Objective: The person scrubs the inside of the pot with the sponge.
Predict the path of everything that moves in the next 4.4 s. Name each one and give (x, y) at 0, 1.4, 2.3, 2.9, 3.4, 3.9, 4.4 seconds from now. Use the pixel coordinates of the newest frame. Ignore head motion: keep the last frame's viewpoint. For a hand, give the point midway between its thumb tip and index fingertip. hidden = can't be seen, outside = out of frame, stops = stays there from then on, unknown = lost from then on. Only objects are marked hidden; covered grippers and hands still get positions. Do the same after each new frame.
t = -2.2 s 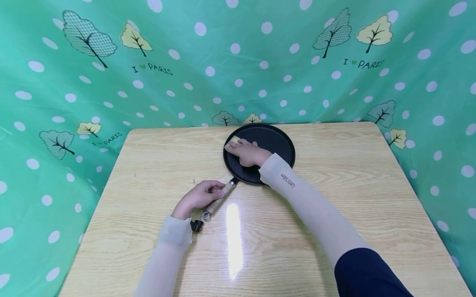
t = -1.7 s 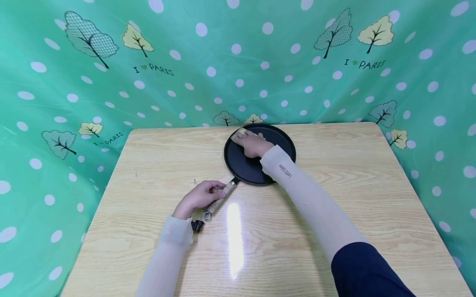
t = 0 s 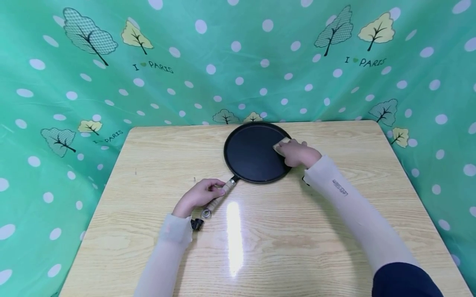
yellow sponge: (281, 145) (260, 169) (235, 154) (235, 138) (243, 130) (257, 131) (272, 132)
right hand: (280, 152) (260, 178) (232, 164) (232, 147) (238, 138) unknown

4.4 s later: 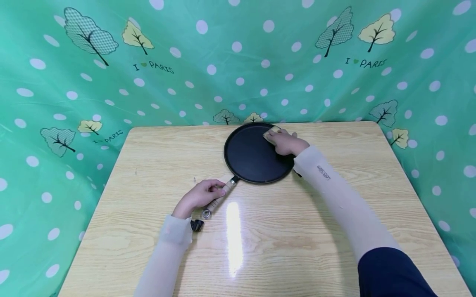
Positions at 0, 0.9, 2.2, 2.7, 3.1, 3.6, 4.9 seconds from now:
yellow sponge: (272, 132) (283, 151) (257, 169) (242, 164) (235, 155) (233, 146) (241, 131)
right hand: (270, 139) (279, 159) (255, 179) (240, 175) (232, 166) (229, 156) (236, 139)

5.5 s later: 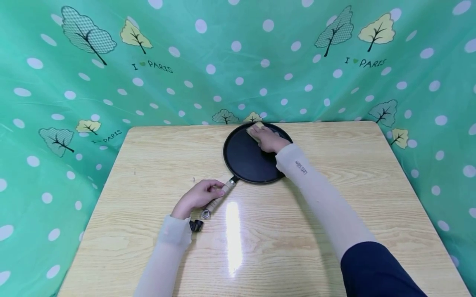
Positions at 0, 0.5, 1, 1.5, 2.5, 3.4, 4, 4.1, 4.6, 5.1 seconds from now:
yellow sponge: (256, 128) (267, 131) (269, 139) (267, 149) (240, 156) (235, 139) (242, 131) (245, 129) (258, 128) (271, 133)
right hand: (251, 136) (263, 139) (266, 147) (264, 160) (234, 167) (228, 149) (235, 140) (238, 138) (252, 137) (267, 141)

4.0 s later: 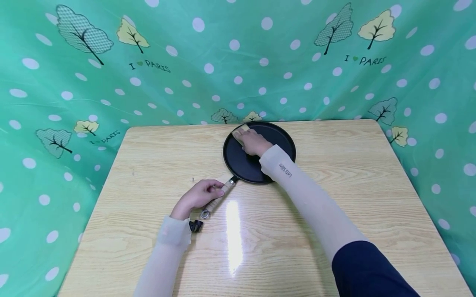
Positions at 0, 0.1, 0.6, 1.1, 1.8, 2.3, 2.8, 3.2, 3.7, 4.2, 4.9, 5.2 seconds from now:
yellow sponge: (241, 130) (244, 128) (257, 128) (270, 132) (267, 151) (254, 158) (236, 153) (240, 144) (260, 134) (271, 146) (260, 163) (251, 160)
right hand: (235, 139) (237, 138) (252, 136) (266, 141) (263, 161) (249, 169) (232, 163) (236, 153) (256, 142) (267, 153) (258, 172) (249, 170)

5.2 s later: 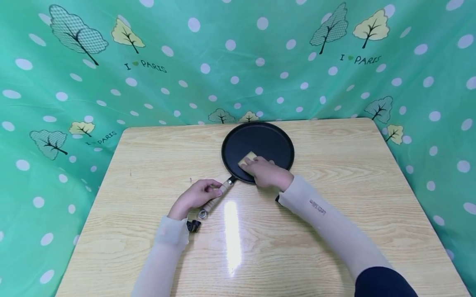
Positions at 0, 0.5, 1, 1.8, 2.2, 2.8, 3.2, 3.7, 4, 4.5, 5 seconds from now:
yellow sponge: (248, 160) (242, 150) (252, 140) (268, 158) (255, 166) (246, 151) (256, 140) (266, 145) (261, 155) (238, 158) (233, 145)
right hand: (246, 170) (239, 158) (248, 148) (266, 166) (255, 176) (244, 161) (255, 148) (263, 153) (260, 165) (237, 169) (229, 155)

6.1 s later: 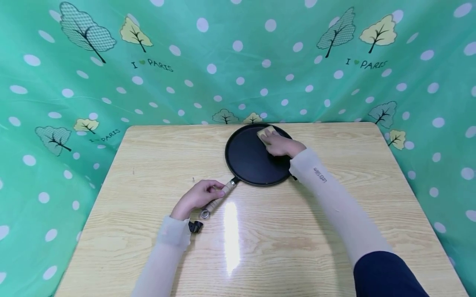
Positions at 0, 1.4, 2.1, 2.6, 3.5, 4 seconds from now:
yellow sponge: (266, 133) (246, 159) (238, 142) (255, 130) (270, 134) (273, 133)
right hand: (262, 140) (245, 170) (234, 151) (250, 139) (264, 143) (272, 138)

